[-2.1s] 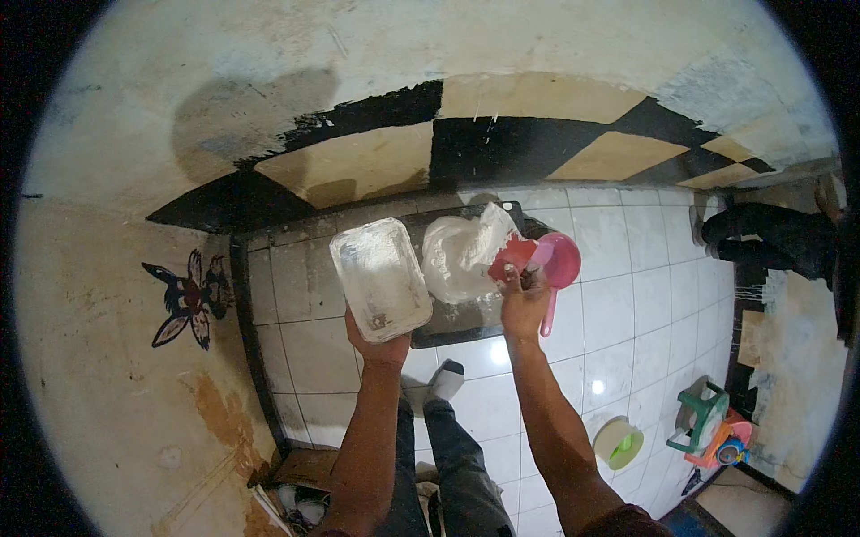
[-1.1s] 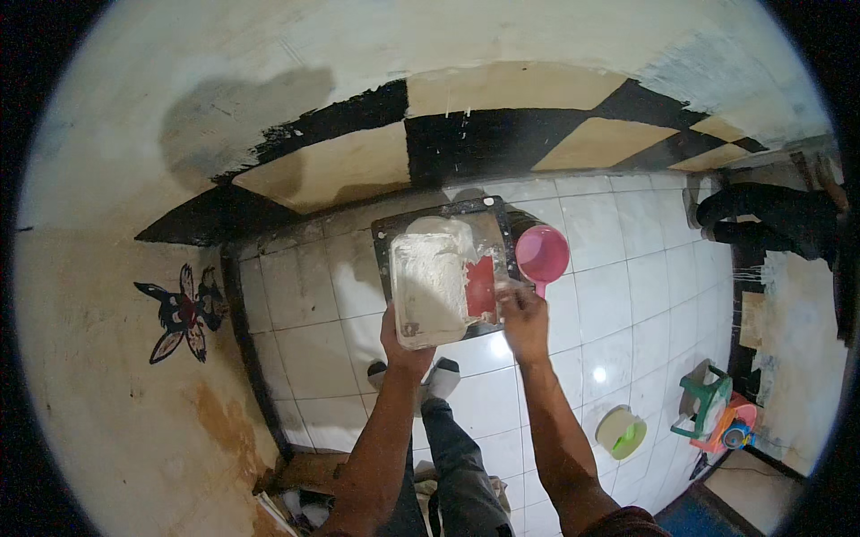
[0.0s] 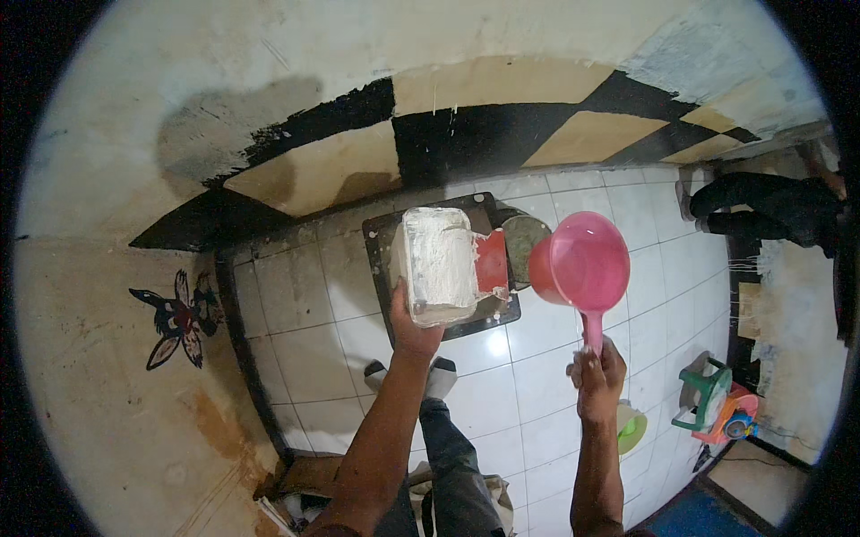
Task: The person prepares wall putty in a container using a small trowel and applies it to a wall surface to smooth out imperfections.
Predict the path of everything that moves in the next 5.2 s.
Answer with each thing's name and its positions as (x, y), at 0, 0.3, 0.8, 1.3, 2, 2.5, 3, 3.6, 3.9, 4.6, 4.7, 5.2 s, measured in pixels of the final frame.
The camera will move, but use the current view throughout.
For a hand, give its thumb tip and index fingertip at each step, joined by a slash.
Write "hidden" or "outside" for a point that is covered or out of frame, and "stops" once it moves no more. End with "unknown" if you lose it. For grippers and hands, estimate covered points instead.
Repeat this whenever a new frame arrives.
rectangular plastic putty container: (438, 266) (441, 265) (438, 267) (446, 269) (443, 273) (445, 274) (441, 276) (447, 275) (448, 274) (454, 275) (457, 275) (462, 274)
pink plastic water dipper: (585, 264) (569, 275) (544, 276) (509, 272) (476, 275) (471, 276) (468, 277) (479, 280) (485, 281) (503, 283) (506, 282) (520, 284)
left hand: (415, 289)/(425, 263) (405, 284)/(421, 265) (397, 285)/(416, 266) (402, 287)/(419, 271) (407, 293)/(425, 275) (407, 291)/(427, 273) (407, 292)/(426, 273) (412, 290)/(432, 272) (413, 292)/(434, 273) (419, 291)/(441, 273) (421, 291)/(443, 273) (428, 290)/(450, 271)
right hand: (590, 348)/(582, 343) (580, 383)/(570, 371) (565, 392)/(559, 369) (543, 387)/(538, 370) (527, 383)/(521, 378) (524, 384)/(517, 374) (522, 384)/(517, 379) (532, 388)/(524, 385) (534, 388)/(529, 385) (546, 386)/(539, 383) (548, 385)/(541, 384) (553, 387)/(548, 383)

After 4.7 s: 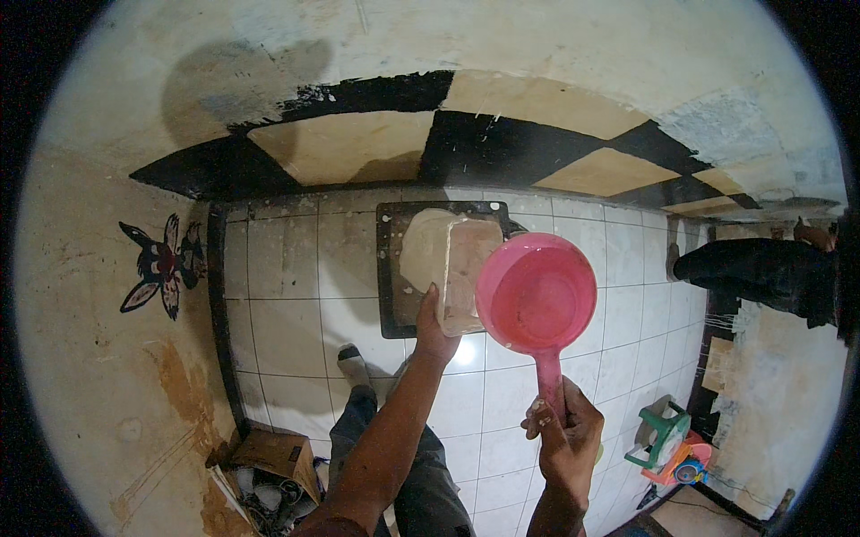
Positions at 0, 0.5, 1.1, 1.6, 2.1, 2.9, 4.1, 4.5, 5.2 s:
rectangular plastic putty container: (466, 277) (471, 277) (451, 272) (433, 265) (424, 260) (421, 264) (433, 272) (427, 269) (445, 275)
small red putty trowel: hidden hidden (497, 274) (486, 273) (478, 268) (474, 269) (477, 264) (472, 262) (479, 252)
pink plastic water dipper: (536, 293) (543, 296) (586, 278) (546, 264) (538, 263) (533, 268) (537, 281) stops
left hand: (429, 286)/(453, 272) (436, 286)/(459, 272) (414, 290)/(434, 267) (391, 277)/(419, 256) (383, 269)/(411, 249) (380, 277)/(410, 254) (412, 305)/(409, 269) (372, 293)/(403, 264) (341, 308)/(421, 264)
right hand: (549, 393)/(539, 392) (552, 395)/(544, 392) (567, 357)/(568, 359) (533, 307)/(533, 311) (528, 303)/(530, 310) (514, 315)/(530, 309) (477, 279)/(481, 255) (479, 268)/(481, 295) (502, 292)/(475, 179)

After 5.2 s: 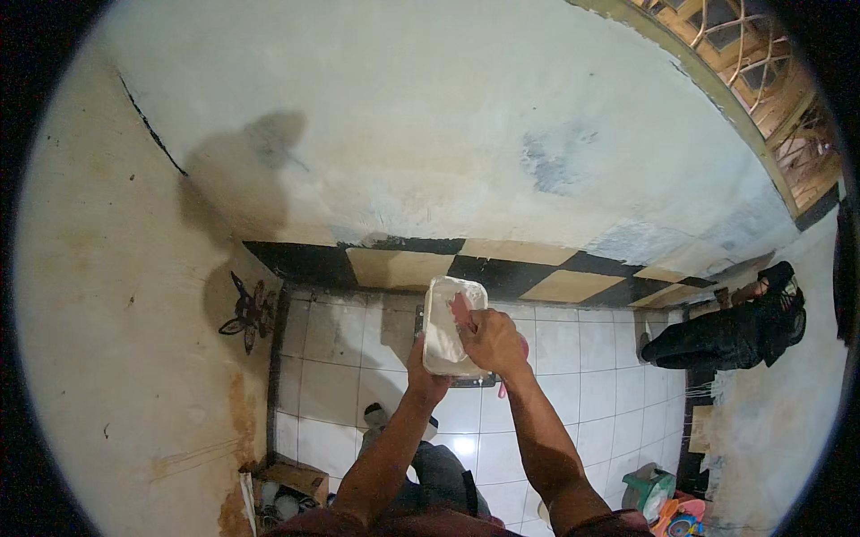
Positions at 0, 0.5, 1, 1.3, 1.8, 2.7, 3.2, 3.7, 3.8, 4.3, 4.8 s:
rectangular plastic putty container: (453, 326) (461, 332) (458, 343) (446, 333) (389, 303) (296, 320) (313, 318) (333, 307) (334, 306) (349, 297) (346, 300)
small red putty trowel: (461, 313) (503, 309) (481, 325) (459, 320) (358, 309) (267, 307) (301, 302) (321, 298) (340, 290) (337, 282) (348, 282)
left hand: (418, 333)/(445, 324) (423, 346)/(450, 327) (422, 353)/(453, 333) (402, 346)/(436, 327) (343, 329)/(378, 313) (258, 322)/(292, 314) (271, 320)/(308, 311) (292, 311)/(328, 298) (293, 310)/(328, 296) (308, 305)/(339, 285) (309, 307)/(340, 293)
right hand: (465, 321)/(461, 296) (496, 316)/(500, 326) (487, 335)/(499, 342) (463, 339)/(475, 342) (349, 334)/(353, 290) (260, 331)/(279, 341) (293, 316)/(306, 326) (319, 311)/(332, 319) (329, 308)/(341, 315) (337, 296)/(352, 303) (340, 296)/(353, 304)

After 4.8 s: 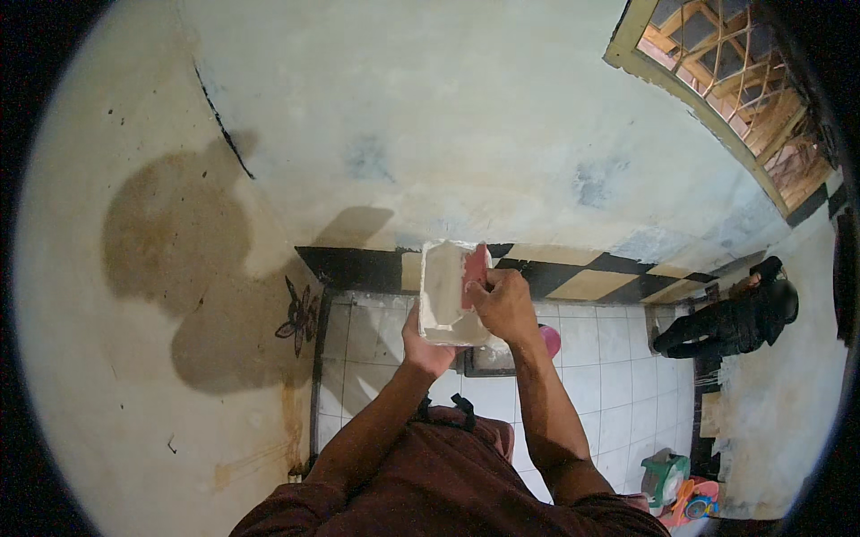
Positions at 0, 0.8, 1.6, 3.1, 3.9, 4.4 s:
rectangular plastic putty container: (454, 293) (436, 299) (436, 298) (424, 293) (430, 293) (421, 295)
small red putty trowel: (473, 275) (465, 284) (469, 275) (466, 270) (456, 267) (418, 272)
left hand: (420, 300)/(447, 287) (403, 306)/(429, 292) (396, 309)/(420, 293) (387, 306)/(414, 287) stops
right hand: (470, 286)/(474, 293) (460, 296)/(468, 302) (465, 288)/(473, 294) (465, 283)/(470, 291) (454, 277)/(465, 285) (428, 292)/(441, 292)

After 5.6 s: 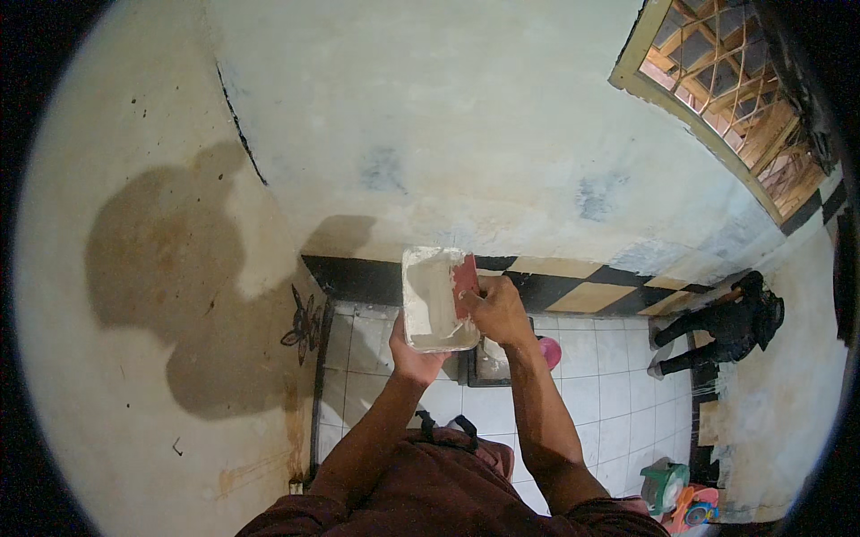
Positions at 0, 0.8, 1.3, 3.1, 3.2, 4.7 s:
rectangular plastic putty container: (438, 299) (438, 304) (441, 304) (452, 318) (455, 320) (504, 325)
small red putty trowel: (464, 283) (447, 288) (449, 289) (502, 302) (503, 305) (544, 311)
left hand: (405, 310)/(433, 294) (402, 314)/(429, 299) (405, 314)/(433, 300) (417, 328)/(443, 311) (420, 329)/(445, 312) (475, 342)/(494, 320)
right hand: (462, 297)/(464, 301) (449, 301)/(453, 307) (451, 304)/(456, 307) (497, 312)/(502, 316) (498, 313)/(503, 318) (541, 305)/(545, 326)

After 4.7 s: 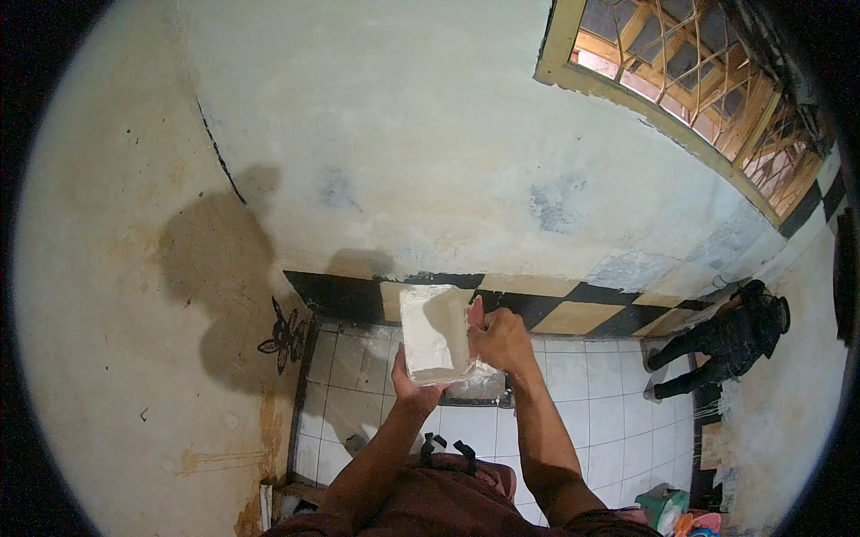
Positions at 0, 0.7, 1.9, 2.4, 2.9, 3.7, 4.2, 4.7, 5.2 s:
rectangular plastic putty container: (437, 334) (383, 320) (324, 282) (325, 286) (324, 289) (317, 287) stops
small red putty trowel: (476, 321) (418, 316) (312, 254) (342, 272) (346, 269) (349, 271) (351, 282) (357, 287) (367, 284)
left hand: (404, 349)/(429, 329) (348, 329)/(376, 314) (291, 282)/(326, 278) (294, 289)/(325, 279) (290, 291)/(322, 282) (282, 289)/(317, 281) (281, 294)/(316, 285) unknown
right hand: (468, 314)/(480, 336) (413, 314)/(423, 323) (307, 264)/(325, 270) (330, 260)/(354, 288) (337, 264)/(358, 282) (341, 267)/(356, 282) (345, 280)/(357, 290) (353, 286)/(363, 291) (362, 282)/(369, 291)

